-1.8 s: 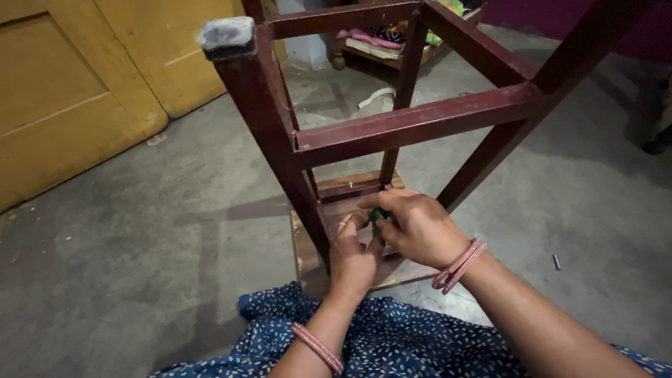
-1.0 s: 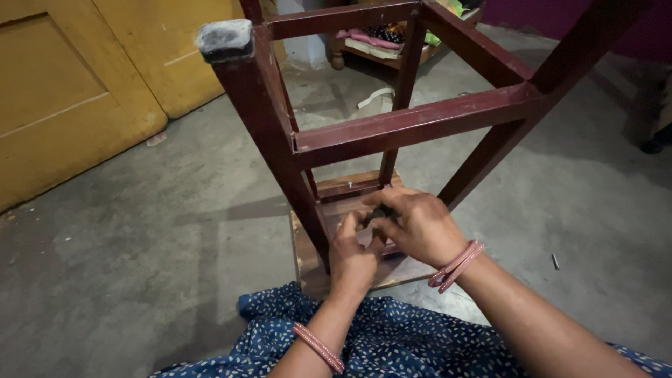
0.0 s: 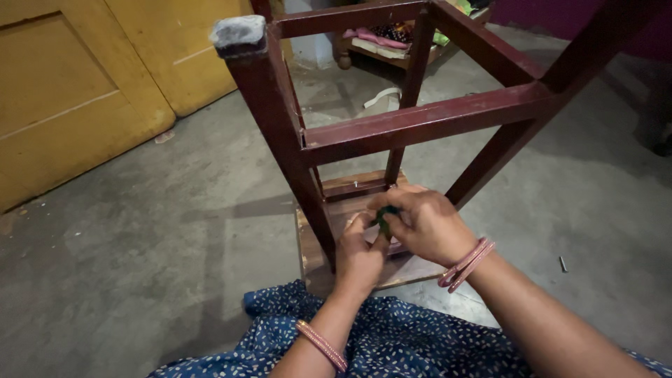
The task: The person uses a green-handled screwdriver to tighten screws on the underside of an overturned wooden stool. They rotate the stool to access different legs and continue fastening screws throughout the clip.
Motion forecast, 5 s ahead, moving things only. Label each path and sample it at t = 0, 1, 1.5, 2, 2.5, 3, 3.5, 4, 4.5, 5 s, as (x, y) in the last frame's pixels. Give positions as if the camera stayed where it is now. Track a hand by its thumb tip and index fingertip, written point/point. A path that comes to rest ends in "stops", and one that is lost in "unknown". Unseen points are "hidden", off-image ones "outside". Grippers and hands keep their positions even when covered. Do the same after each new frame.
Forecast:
right hand: (387, 219)/(373, 203) (395, 224)/(370, 204) (390, 219)/(387, 205) (401, 223)/(376, 209) (391, 220)/(394, 202) (400, 225)/(378, 201) (394, 221)/(386, 202) (385, 227)/(382, 207) (381, 229)/(379, 212) (396, 228)/(375, 210)

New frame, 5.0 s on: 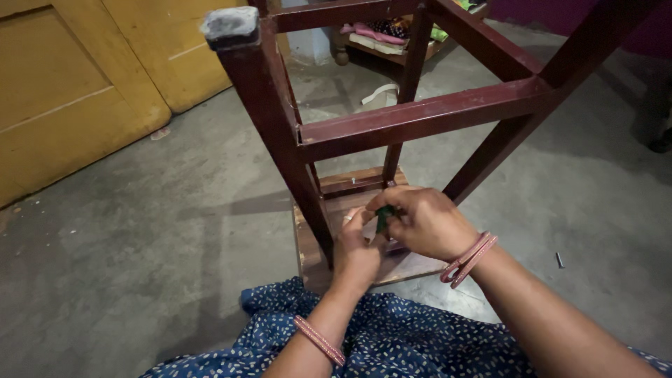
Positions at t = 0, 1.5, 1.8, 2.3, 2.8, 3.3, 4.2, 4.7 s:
right hand: (391, 225)/(370, 208) (385, 217)/(368, 183) (383, 217)/(375, 184) (381, 219)/(375, 187) (388, 217)/(375, 200) stops

